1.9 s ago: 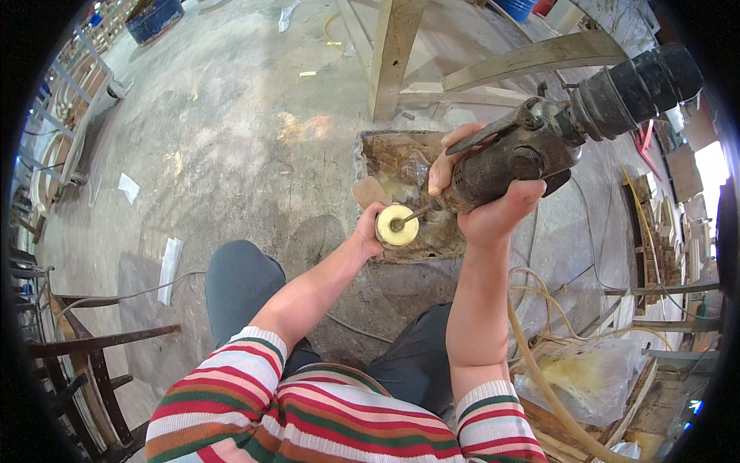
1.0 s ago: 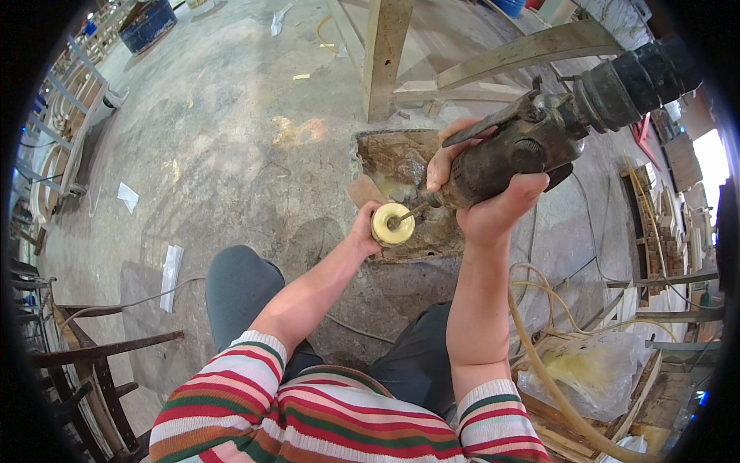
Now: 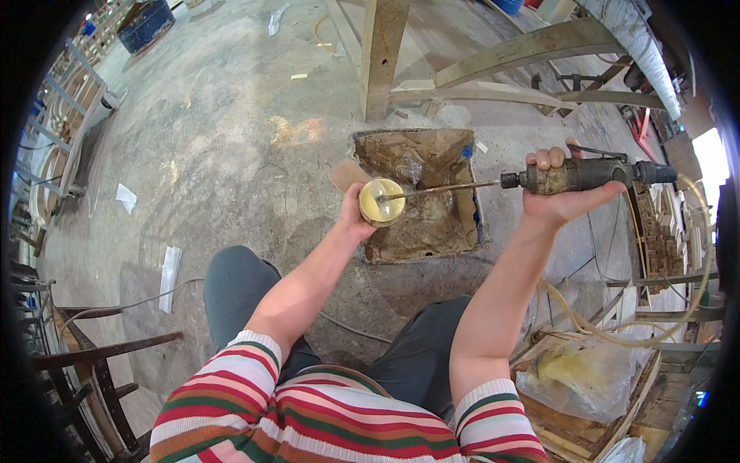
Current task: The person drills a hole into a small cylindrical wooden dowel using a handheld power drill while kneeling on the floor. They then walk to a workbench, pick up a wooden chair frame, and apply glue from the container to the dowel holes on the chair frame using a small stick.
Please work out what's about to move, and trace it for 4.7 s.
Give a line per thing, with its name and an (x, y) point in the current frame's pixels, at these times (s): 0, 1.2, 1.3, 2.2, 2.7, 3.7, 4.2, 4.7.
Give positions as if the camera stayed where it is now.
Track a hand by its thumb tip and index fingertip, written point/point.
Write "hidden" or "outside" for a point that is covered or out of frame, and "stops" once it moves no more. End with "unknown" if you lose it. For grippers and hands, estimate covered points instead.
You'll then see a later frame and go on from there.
cup of yellow glue: (382, 203) (367, 177) (367, 177) (371, 170) (373, 173) (374, 174) (366, 172) (372, 180)
pneumatic drill with mixing paddle: (561, 177) (484, 192) (484, 192) (488, 190) (492, 188) (494, 187) (513, 183) (537, 172)
left hand: (367, 186)/(385, 180) (346, 166)/(369, 157) (346, 165)/(368, 156) (349, 161)/(369, 153) (351, 163)/(371, 156) (352, 166)/(372, 156) (345, 163)/(362, 154) (352, 169)/(358, 158)
right hand: (623, 197)/(569, 143) (530, 208)/(505, 188) (527, 208)/(502, 188) (528, 210)/(507, 186) (531, 209)/(510, 185) (532, 209)/(513, 184) (563, 208)/(534, 177) (612, 218)/(567, 139)

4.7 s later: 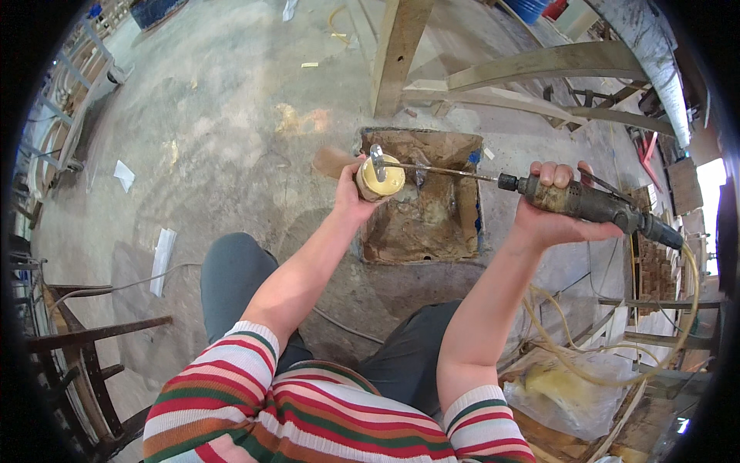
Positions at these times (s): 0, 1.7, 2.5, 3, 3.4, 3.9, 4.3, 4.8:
cup of yellow glue: (380, 179) (387, 167) (316, 162) (325, 172) (316, 209) (252, 390) hidden hidden
pneumatic drill with mixing paddle: (555, 196) (553, 211) (485, 216) (480, 219) (457, 214) (457, 214) hidden hidden
left hand: (360, 166)/(368, 156) (365, 158)/(380, 149) (296, 157)/(313, 147) (304, 162)/(327, 151) (289, 181)/(309, 179) (195, 330)/(234, 318) unknown
right hand: (618, 247)/(584, 164) (598, 257)/(578, 204) (507, 214)/(494, 227) (494, 215)/(480, 228) (471, 243)/(457, 249) (433, 359)/(427, 372) (498, 433)/(493, 414) outside

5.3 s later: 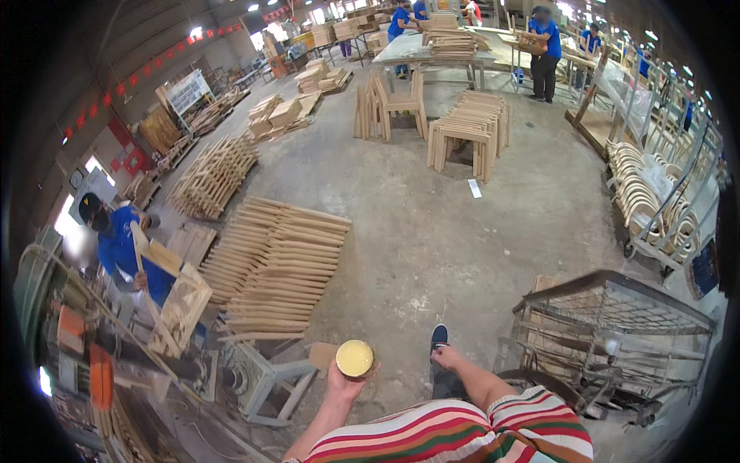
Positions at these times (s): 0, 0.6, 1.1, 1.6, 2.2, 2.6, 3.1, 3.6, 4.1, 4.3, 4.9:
cup of yellow glue: (355, 360) (296, 223) (288, 149) (279, 124) (274, 100) (277, 88) (285, 81) (316, 64) (341, 54) (350, 52) (370, 49)
left hand: (340, 352)/(354, 343) (285, 232)/(295, 226) (282, 157)/(289, 152) (273, 130)/(278, 128) (269, 106)/(274, 105) (273, 93)/(277, 92) (282, 83)/(285, 83) (316, 67)/(319, 68) (342, 57)/(344, 58) (352, 56)/(354, 57) (372, 54)/(374, 56)
right hand: (428, 356)/(435, 356) (366, 203)/(370, 208) (409, 204)/(415, 209) (351, 123)/(353, 125) (340, 133)/(342, 135) (326, 108)/(328, 111) (322, 104)/(324, 106) (336, 96)/(336, 98) (353, 67)/(354, 69) (365, 64)/(364, 66) (389, 68)/(388, 70)

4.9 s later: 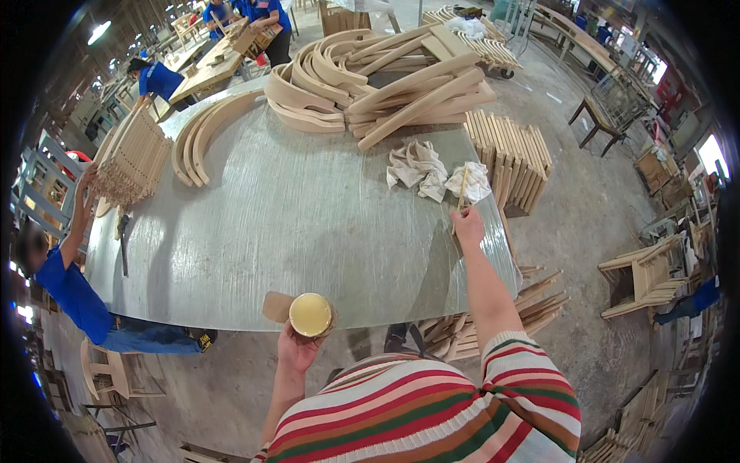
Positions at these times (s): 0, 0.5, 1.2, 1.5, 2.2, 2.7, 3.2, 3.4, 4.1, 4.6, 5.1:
cup of yellow glue: (311, 317) (336, 285) (289, 272) (301, 235) (377, 227) (446, 214) stops
thin wooden glue stick: (460, 199) (428, 205) (337, 256) (344, 243) (423, 258) (477, 286) (469, 248) stops
H-shaped wooden chair back-leg frame: hidden hidden hidden hidden hidden hidden hidden (517, 327) (484, 350) (502, 380) (435, 386)
left hand: (293, 318)/(309, 307) (322, 269)/(341, 270) (296, 250)/(312, 259) (294, 224)/(314, 226) (364, 217)/(379, 219) (436, 198)/(435, 202) (368, 227)/(365, 233) (329, 320)/(325, 320) (300, 373)/(297, 376) (321, 371)/(319, 371) (344, 387)/(335, 364)
right hand: (454, 212)/(464, 213) (438, 218)/(435, 216) (357, 254)/(360, 258) (358, 259)/(353, 266) (420, 286)/(411, 286) (476, 318)/(478, 314) (489, 275)/(493, 268) (526, 329)/(529, 326) (480, 343)/(478, 348) (492, 381)/(479, 372) (444, 394)/(424, 372)

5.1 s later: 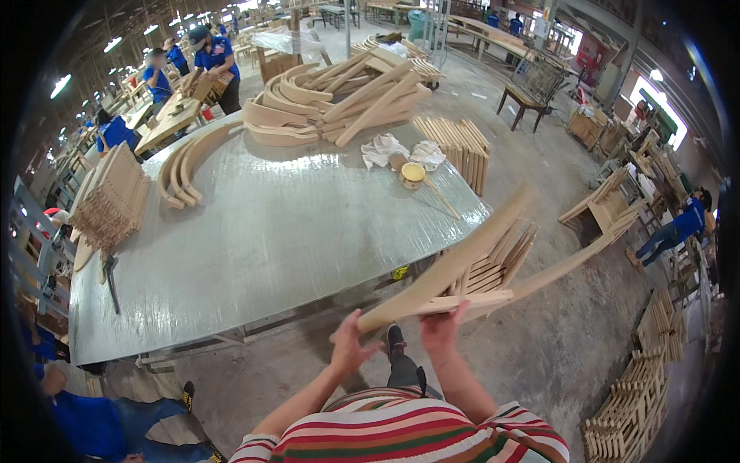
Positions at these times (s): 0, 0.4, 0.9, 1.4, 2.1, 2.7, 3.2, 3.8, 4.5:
H-shaped wooden chair back-leg frame: (457, 302) (324, 265) (293, 249) (302, 248) (288, 231) stops
U-shaped wooden chair front-leg frame: (387, 56) (387, 56) (387, 56) (382, 51) (330, 2) (173, 81) (268, 216) (279, 206) (274, 204)
left hand: (377, 339)/(361, 316) (278, 339)/(268, 337) (249, 319)/(237, 314) (257, 288)/(238, 276) (240, 255)/(222, 250) (167, 254)/(159, 248) (229, 324)/(224, 317) (236, 312)/(223, 298) (386, 174)/(386, 178)
right hand: (469, 301)/(443, 292) (305, 290)/(305, 279) (284, 243)/(284, 252) (361, 82)/(365, 86) (286, 57)/(297, 51) (297, 109)/(309, 97) (352, 253)/(364, 252) (388, 251)/(398, 250) (449, 187)/(442, 185)

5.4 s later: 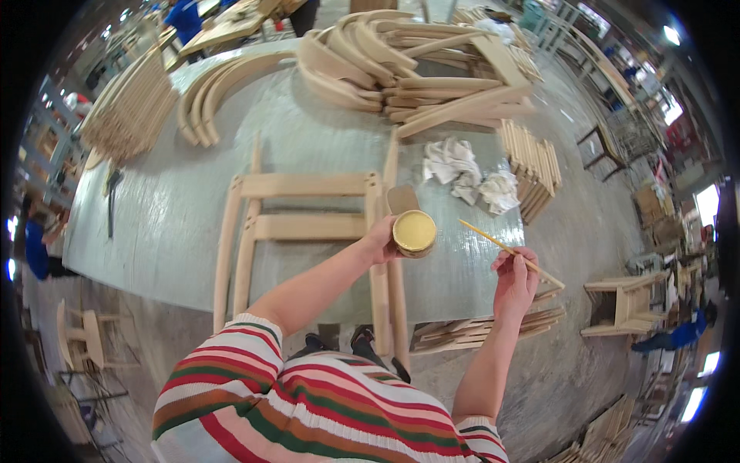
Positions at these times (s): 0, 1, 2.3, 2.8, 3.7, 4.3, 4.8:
cup of yellow glue: (414, 234) (202, 268) (222, 251) (221, 253) (219, 255) (219, 253) (222, 261)
thin wooden glue stick: (511, 252) (211, 228) (236, 154) (233, 151) (221, 155) (215, 177) (234, 225)
left hand: (403, 211)/(419, 220) (194, 268)/(209, 256) (213, 253)/(227, 242) (212, 255)/(226, 244) (211, 256)/(226, 244) (211, 256)/(225, 245) (213, 262)/(228, 250)
right hand: (521, 255)/(516, 250) (217, 216)/(221, 222) (234, 158)/(243, 158) (230, 154)/(240, 154) (221, 164)/(230, 163) (212, 192)/(219, 189) (242, 214)/(244, 216)

